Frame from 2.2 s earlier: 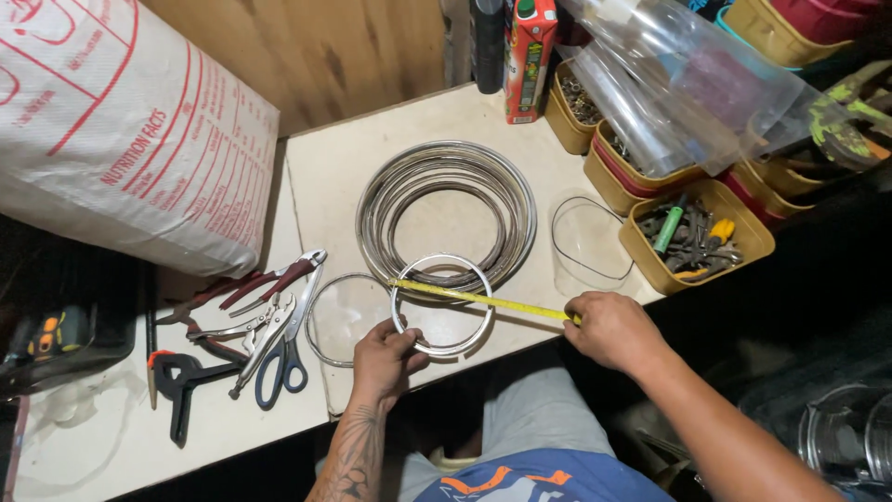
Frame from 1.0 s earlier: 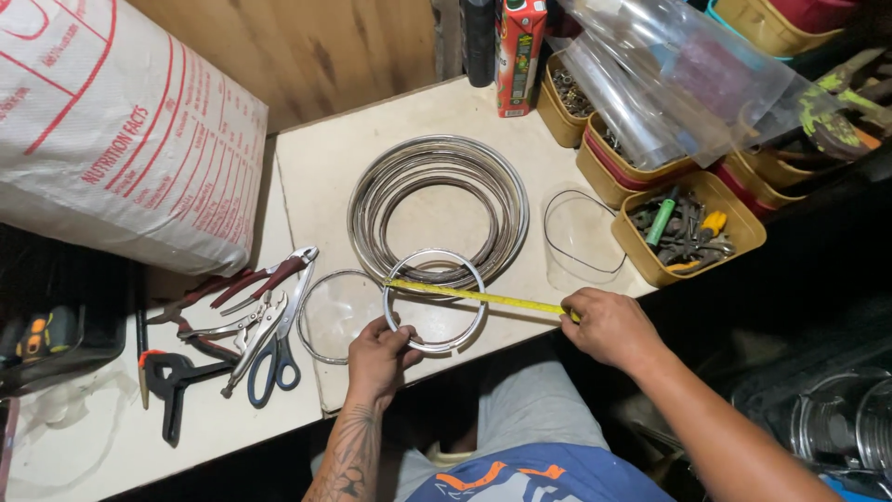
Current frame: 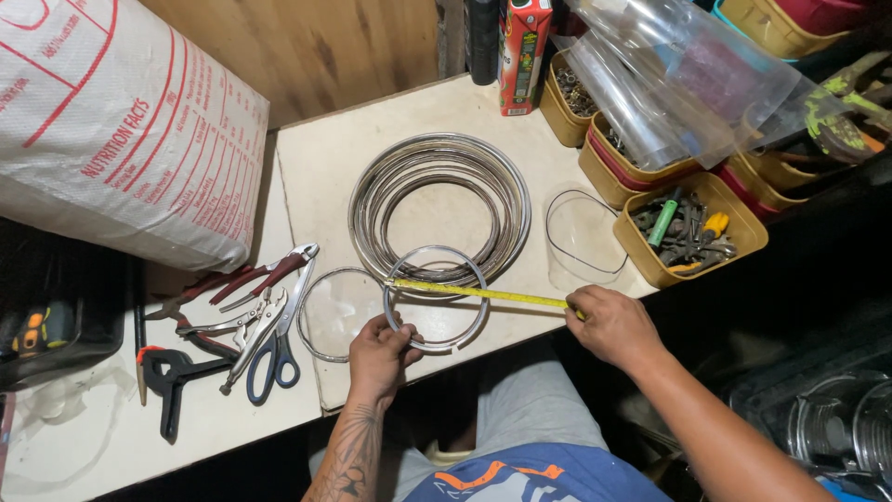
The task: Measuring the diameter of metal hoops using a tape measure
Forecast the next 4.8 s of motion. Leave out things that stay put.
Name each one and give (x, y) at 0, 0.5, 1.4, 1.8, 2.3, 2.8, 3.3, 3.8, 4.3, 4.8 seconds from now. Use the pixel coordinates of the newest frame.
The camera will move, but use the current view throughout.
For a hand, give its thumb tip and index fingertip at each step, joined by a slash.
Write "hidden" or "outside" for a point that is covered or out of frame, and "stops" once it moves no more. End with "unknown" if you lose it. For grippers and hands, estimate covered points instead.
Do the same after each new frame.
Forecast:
yellow tape measure: (571, 307) (570, 312) (580, 330) (587, 326) (592, 339) (513, 352) (503, 345) (514, 347) (522, 338) (518, 345)
small shiny open metal hoop: (436, 298) (437, 299) (436, 299) (431, 292) (425, 230) stops
small thin closed metal hoop: (346, 315) (346, 315) (346, 315) (346, 315) (346, 315) (368, 351) (374, 352) (378, 353) (382, 342) (380, 340)
left hand: (407, 329)/(398, 318) (408, 331)/(399, 319) (407, 330)/(398, 320) (404, 323)/(393, 314) (397, 353)/(378, 335) (365, 395)/(370, 419) (368, 394)/(371, 406) (377, 401)/(380, 396) (384, 395)/(383, 391) (381, 391)/(382, 388)
right hand: (566, 311)/(567, 300) (563, 316)/(566, 307) (570, 328)/(576, 322) (584, 327)/(586, 326) (588, 340)/(590, 329) (513, 359)/(514, 348) (503, 351)/(509, 349) (513, 352)/(514, 345) (522, 339)/(522, 331) (515, 347)/(515, 339)

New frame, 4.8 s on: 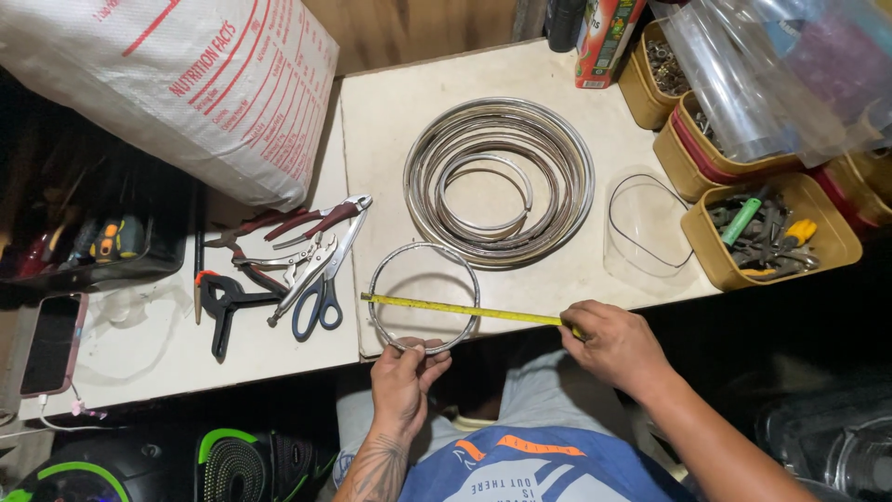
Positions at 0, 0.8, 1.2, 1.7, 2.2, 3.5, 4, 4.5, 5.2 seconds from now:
yellow tape measure: (566, 323) (579, 326) (581, 326) (580, 324) (581, 324) (720, 352) (718, 357) (728, 364) (701, 345)
small shiny open metal hoop: (485, 195) (485, 195) (485, 195) (485, 195) (485, 195) (486, 201) (483, 201) (440, 150) (399, 290)
left hand: (420, 347)/(421, 344) (419, 348)/(419, 345) (421, 347)/(421, 345) (420, 347)/(422, 344) (421, 347)/(423, 344) (476, 240)/(486, 231) (485, 235)/(486, 228) (416, 130)/(410, 118) (364, 280)/(341, 269)
right hand: (562, 325)/(563, 316) (575, 327)/(577, 317) (576, 328)/(578, 318) (576, 326)/(577, 317) (577, 326)/(578, 317) (708, 345)/(712, 338) (707, 351)/(709, 344) (714, 357)/(718, 349) (688, 339)/(691, 331)

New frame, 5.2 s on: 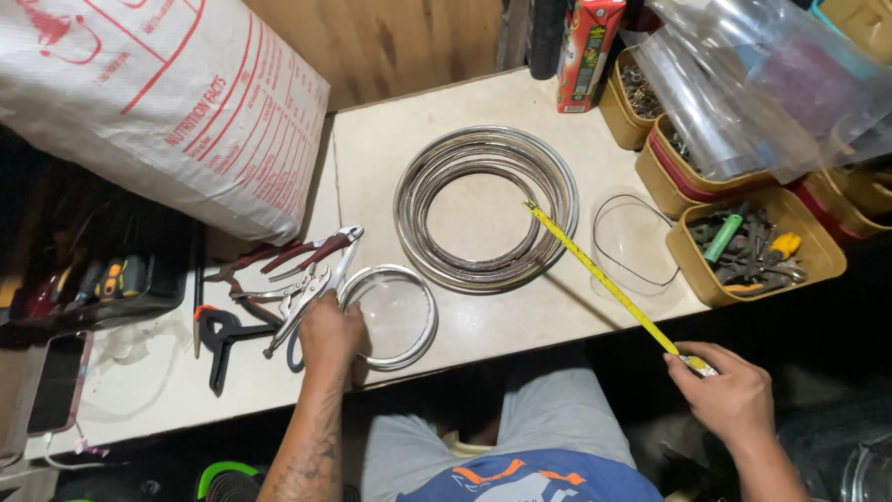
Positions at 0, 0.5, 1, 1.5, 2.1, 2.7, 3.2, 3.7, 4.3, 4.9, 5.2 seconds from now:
yellow tape measure: (687, 360) (701, 371) (714, 381) (713, 379) (704, 372) (624, 330) (628, 327) (629, 327) (637, 331) stops
medium dark metal hoop: (481, 220) (481, 220) (477, 216) (449, 221) (462, 223) (487, 269) stops
left hand: (355, 306)/(333, 296) (474, 266)/(474, 261) (474, 247)/(474, 234) (426, 246)/(417, 249) (427, 273)/(410, 261) (442, 319)/(427, 301) stops
right hand: (674, 354)/(677, 346) (688, 367)/(692, 358) (702, 378)/(707, 368) (698, 377)/(703, 367) (693, 366)/(693, 359) (615, 328)/(620, 322) (620, 327)/(624, 316) (620, 326)/(624, 316) (626, 330)/(630, 320) stops

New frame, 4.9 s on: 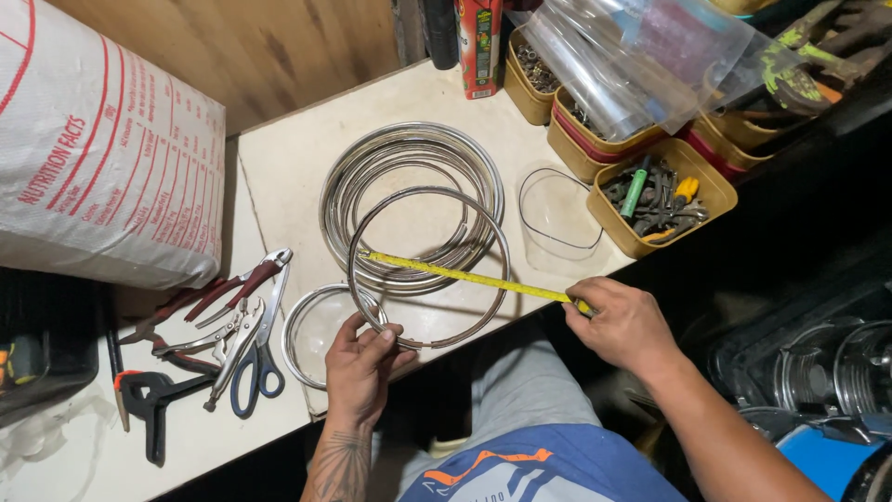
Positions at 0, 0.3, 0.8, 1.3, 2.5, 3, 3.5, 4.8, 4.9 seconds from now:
yellow tape measure: (576, 301) (577, 301) (611, 305) (608, 306) (627, 320) (637, 319) (626, 320) (612, 313) (603, 307)
medium dark metal hoop: (429, 266) (429, 266) (325, 299) (309, 325) (246, 341) (212, 353) (200, 360) stops
medium dark open metal hoop: hidden hidden (411, 213) (411, 213) (411, 213) (411, 213) (411, 213) (411, 238) (413, 245)
left hand: (391, 334)/(373, 315) (391, 334)/(374, 314) (302, 370)/(283, 358) (288, 395)/(272, 386) (305, 370)/(289, 350) (235, 425)/(237, 397) (372, 288)/(373, 272) (363, 276)/(356, 270) (368, 287)/(362, 282)
right hand: (568, 302)/(568, 292) (571, 302)/(570, 291) (598, 305)/(601, 293) (598, 304)/(598, 295) (614, 318)/(617, 309) (625, 318)/(626, 310) (616, 321)/(617, 311) (602, 314)/(603, 302) (592, 308)/(595, 297)

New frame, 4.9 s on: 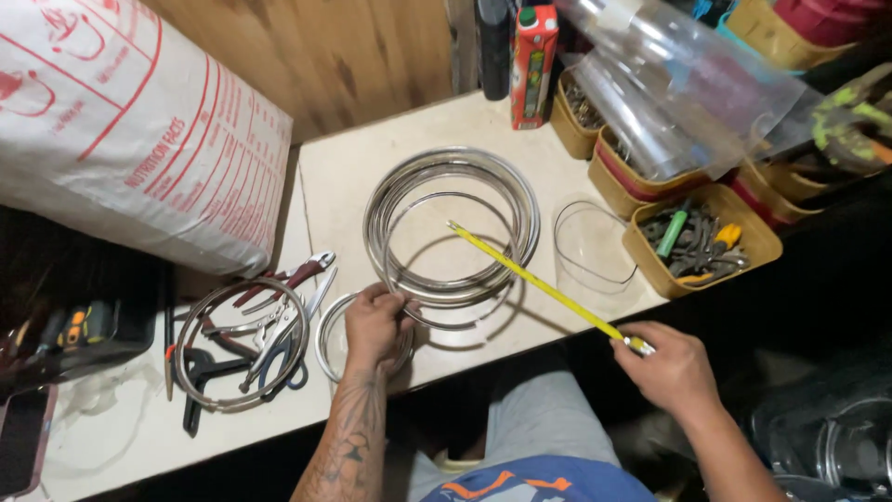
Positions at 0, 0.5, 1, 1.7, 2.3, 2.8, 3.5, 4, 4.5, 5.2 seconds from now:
yellow tape measure: (629, 342) (579, 322) (582, 315) (590, 323) (590, 323) (608, 337) (639, 355) (660, 363) (691, 384) (609, 317)
medium dark open metal hoop: (447, 261) (462, 291) (451, 282) (450, 280) (450, 280) (326, 299) (236, 342) stops
large metal hoop: hidden hidden hidden hidden hidden hidden (451, 229) (451, 229) (448, 224) (450, 261)
left hand: (401, 295)/(396, 289) (409, 333)/(401, 322) (400, 332)/(391, 322) (399, 330)/(389, 321) (399, 331)/(390, 320) (300, 361)/(288, 356) (197, 391)/(179, 399) (391, 256)/(382, 253) (389, 244)/(385, 244) (380, 318)/(369, 300)
right hand: (617, 341)/(621, 331) (571, 323)/(577, 316) (571, 317)/(577, 311) (580, 323)/(585, 318) (577, 323)/(582, 317) (597, 337)/(599, 324) (628, 353)/(629, 343) (646, 365)/(651, 354) (672, 383)/(677, 373) (597, 315)/(603, 309)

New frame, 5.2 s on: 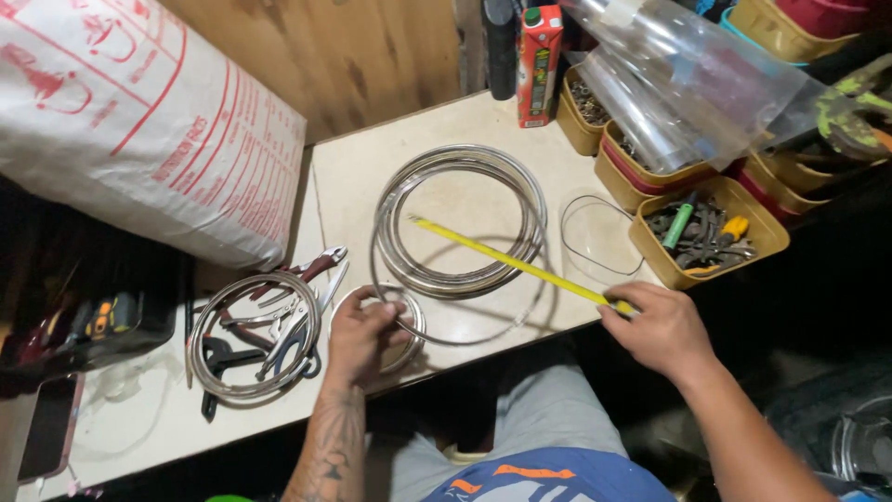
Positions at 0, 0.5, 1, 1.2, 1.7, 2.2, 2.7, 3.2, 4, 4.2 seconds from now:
yellow tape measure: (615, 305) (589, 305) (590, 307) (604, 309) (596, 307) (599, 308) (595, 308) stops
large metal hoop: (459, 252) (466, 276) stops
left hand: (391, 306)/(380, 290) (393, 332)/(383, 315) (399, 328)/(388, 313) (397, 329)/(386, 312) (398, 330)/(388, 312) (394, 330)/(383, 312) (395, 333)/(385, 314) stops
right hand: (602, 303)/(609, 297) (580, 305)/(584, 293) (580, 308)/(583, 296) (596, 310)/(596, 299) (589, 308)/(590, 298) (592, 307)/(592, 297) (587, 308)/(589, 298) (589, 307)/(590, 298) (588, 309)/(591, 297) (583, 311)/(586, 302)

